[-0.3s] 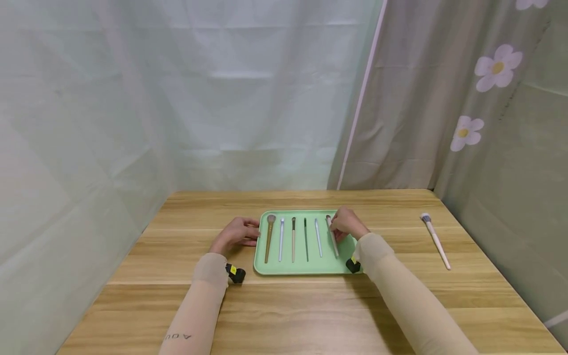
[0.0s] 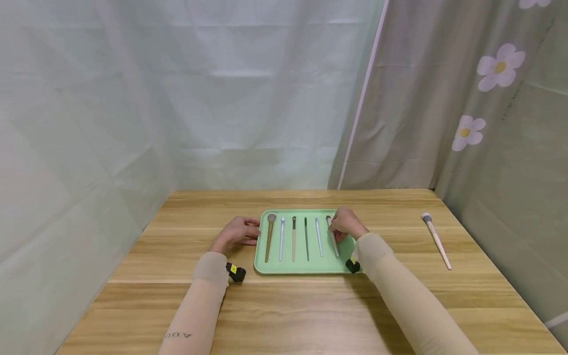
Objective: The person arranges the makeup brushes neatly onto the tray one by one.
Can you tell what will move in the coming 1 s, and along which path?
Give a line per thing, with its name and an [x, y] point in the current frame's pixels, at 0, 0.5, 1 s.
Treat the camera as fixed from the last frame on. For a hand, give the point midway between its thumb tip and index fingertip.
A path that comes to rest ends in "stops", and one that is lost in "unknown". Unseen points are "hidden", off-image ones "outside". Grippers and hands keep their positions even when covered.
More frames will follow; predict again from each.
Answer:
right hand: [321, 232] [322, 233] [329, 218]

